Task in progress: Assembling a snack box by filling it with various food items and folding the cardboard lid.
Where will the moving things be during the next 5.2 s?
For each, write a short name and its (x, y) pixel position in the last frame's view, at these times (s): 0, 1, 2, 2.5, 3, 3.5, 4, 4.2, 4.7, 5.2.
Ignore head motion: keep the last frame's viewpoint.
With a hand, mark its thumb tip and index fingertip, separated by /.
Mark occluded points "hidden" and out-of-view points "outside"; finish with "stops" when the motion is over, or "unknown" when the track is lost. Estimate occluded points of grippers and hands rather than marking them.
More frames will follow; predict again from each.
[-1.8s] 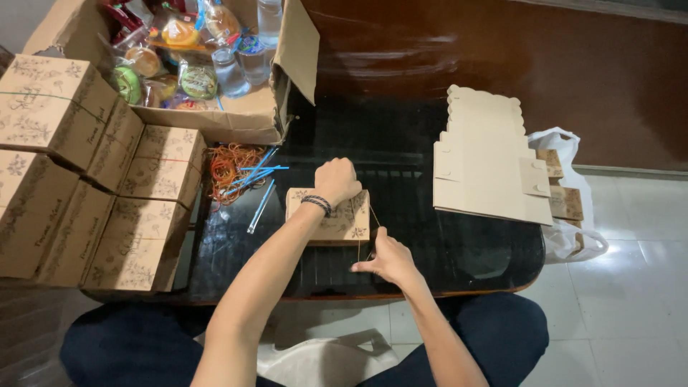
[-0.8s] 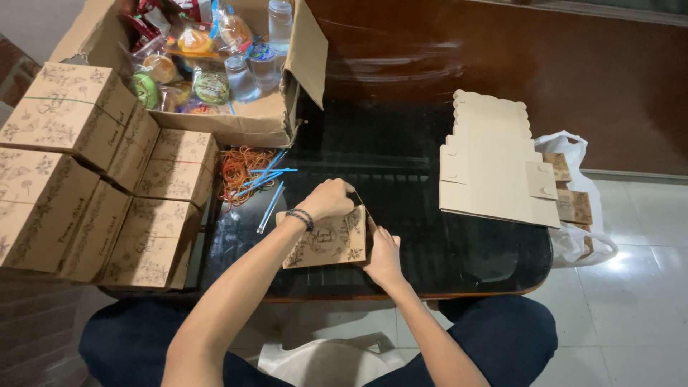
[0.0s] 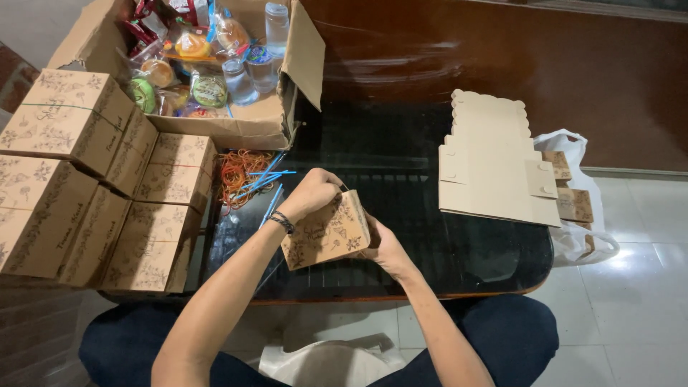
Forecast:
floral printed kraft snack box: (326, 230) (329, 215) (343, 252) (352, 268) (347, 285) (350, 259) (355, 230) stops
thin rubber band: hidden hidden (339, 221) (340, 235) (331, 257) (343, 237) (357, 208) (352, 209) stops
left hand: (337, 194)/(347, 185) (307, 189)/(309, 195) (311, 210)/(325, 217) (318, 228)/(328, 235) (348, 221)/(340, 238) (343, 218)/(351, 228) (330, 226)/(340, 223) (320, 237)/(328, 228) (337, 239)/(325, 200) (340, 244)/(320, 206)
right hand: (347, 256)/(358, 209) (366, 220)/(354, 212) (357, 277)/(376, 209) (373, 286)/(358, 218) (374, 302)/(344, 233) (375, 268)/(367, 224) (371, 236)/(375, 210) (373, 224)/(373, 217) (373, 226)/(374, 196) (369, 240)/(383, 207)

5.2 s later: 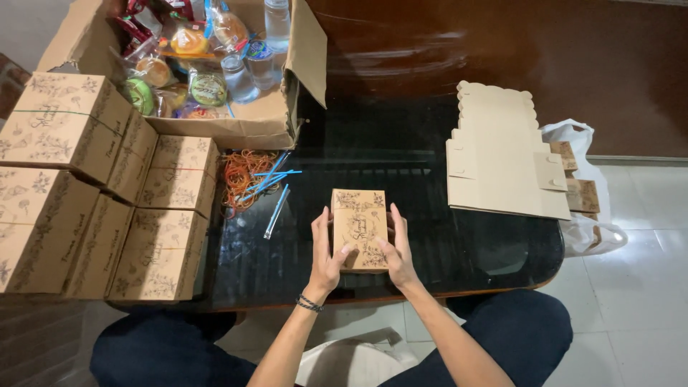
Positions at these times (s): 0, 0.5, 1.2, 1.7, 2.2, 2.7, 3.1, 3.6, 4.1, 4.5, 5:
floral printed kraft snack box: (360, 230) (359, 230) (358, 230) (358, 230) (358, 228) (354, 227) (340, 234) (241, 198) (159, 155) (161, 153) (164, 160)
thin rubber band: (359, 211) (359, 212) (358, 219) (358, 224) (358, 221) (354, 218) (340, 227) (251, 186) (155, 142) (156, 140) (159, 147)
left hand: (350, 248)/(327, 208) (341, 239)/(334, 211) (331, 238)/(333, 218) (333, 245)/(320, 213) (327, 233)/(335, 219) (322, 257)/(318, 247) (334, 260)/(311, 258) (243, 223)/(200, 228) (145, 164)/(130, 193) (139, 156)/(126, 193) (138, 180)/(110, 200)
right hand: (378, 242)/(391, 207) (388, 230)/(383, 213) (392, 235)/(381, 222) (396, 238)/(387, 211) (393, 237)/(382, 226) (375, 241)/(376, 227) (352, 255)/(365, 231) (353, 255)/(352, 241) (354, 257)/(351, 244) (349, 262)/(347, 249) (347, 264)/(345, 251)

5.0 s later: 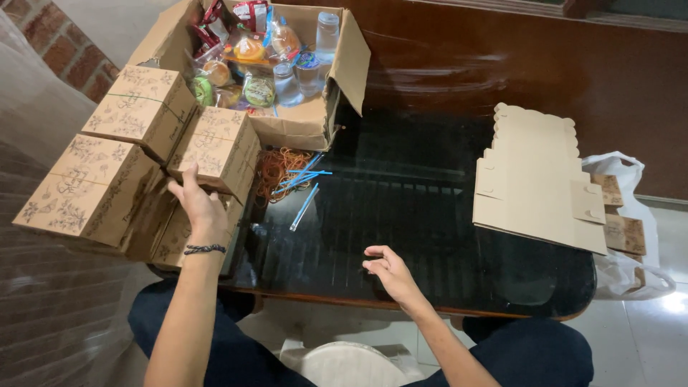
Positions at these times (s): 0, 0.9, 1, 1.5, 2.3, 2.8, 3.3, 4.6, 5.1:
scalloped cardboard box blank: (537, 183) (537, 183) (537, 183) (535, 178) (534, 178) (535, 175) (536, 168) (558, 143) (564, 143)
blue wrapped straws: (304, 206) (304, 206) (312, 202) (297, 195) (291, 196) stops
left hand: (192, 163)/(167, 179) (307, 234)/(294, 205) (319, 239)/(314, 210) (311, 229)/(288, 208) (311, 230)/(296, 213) stops
right hand: (365, 265)/(365, 253) (433, 237)/(442, 226) (464, 232)/(477, 221) (476, 224)/(503, 207) (487, 221)/(506, 207) (504, 210)/(504, 208) (521, 206)/(520, 207) (571, 211)/(567, 199) (558, 210)/(558, 205)

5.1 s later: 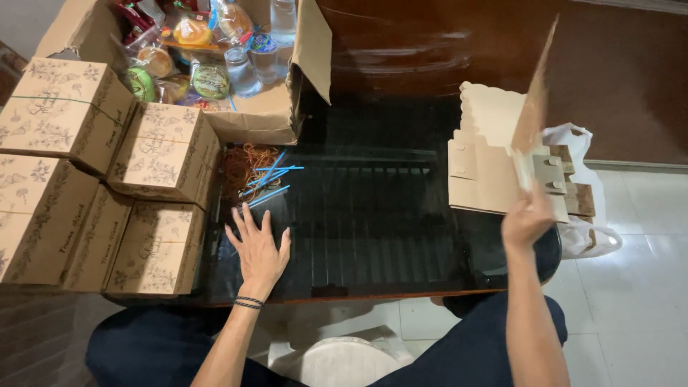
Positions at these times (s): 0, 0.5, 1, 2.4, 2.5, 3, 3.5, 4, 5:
scalloped cardboard box blank: (532, 120) (357, 196) (353, 200) (355, 193) (352, 186) (344, 180) stops
left hand: (287, 230)/(268, 214) (323, 250)/(321, 238) (309, 256)/(308, 251) (312, 253)/(314, 249) (309, 243)/(311, 241) (300, 245)/(295, 235) (318, 248)/(303, 233) (332, 261)/(316, 228) (330, 254)/(322, 244)
right hand: (531, 188)/(530, 182) (337, 258)/(333, 249) (390, 252)/(402, 242) (416, 237)/(427, 244) (417, 235)/(426, 243) (411, 231)/(413, 225) (387, 236)/(395, 222) (354, 262)/(372, 226) (365, 259)/(375, 236)

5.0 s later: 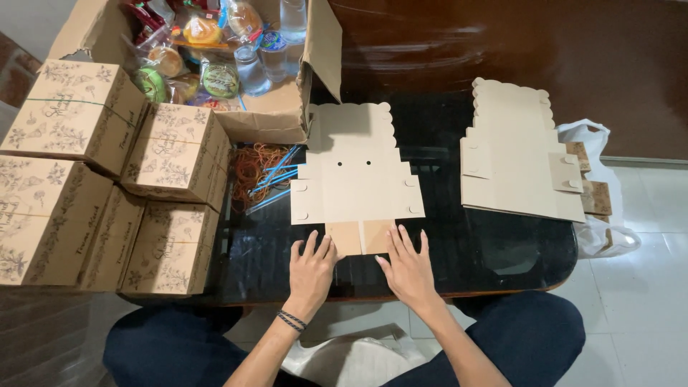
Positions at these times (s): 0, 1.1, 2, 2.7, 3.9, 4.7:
scalloped cardboard box blank: (356, 182) (355, 184) (354, 178) (361, 179) (371, 197) (367, 196)
left hand: (342, 254)/(333, 243) (331, 256)/(305, 218) (336, 248)/(333, 230) (324, 231)/(327, 233) (340, 253)/(342, 254) (333, 254)/(328, 263)
right hand: (377, 258)/(387, 235) (387, 244)/(411, 214) (376, 257)/(393, 230) (413, 228)/(424, 222) (380, 253)/(379, 236) (404, 238)/(412, 246)

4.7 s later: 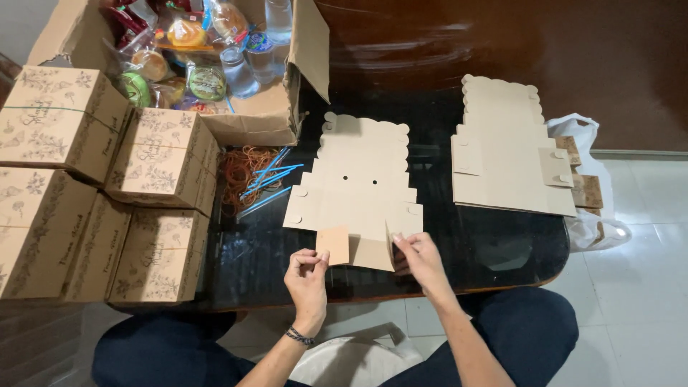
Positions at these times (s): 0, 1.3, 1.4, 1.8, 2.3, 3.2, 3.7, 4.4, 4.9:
scalloped cardboard box blank: (358, 196) (355, 197) (357, 193) (353, 188) (353, 188) (352, 205) (353, 205) (352, 208) (350, 227)
left hand: (325, 255)/(320, 265) (330, 253)/(304, 224) (325, 254)/(296, 222) (328, 248)/(310, 222) (330, 248)/(319, 209) (330, 279)/(322, 209) (332, 276)/(326, 214) (329, 274)/(326, 251) (327, 263)/(320, 266)
right hand: (396, 237)/(404, 244) (385, 243)/(411, 217) (386, 247)/(415, 220) (386, 240)/(403, 216) (377, 243)/(393, 207) (374, 273)/(386, 210) (374, 272)/(382, 214) (374, 271)/(381, 243) (376, 252)/(382, 255)

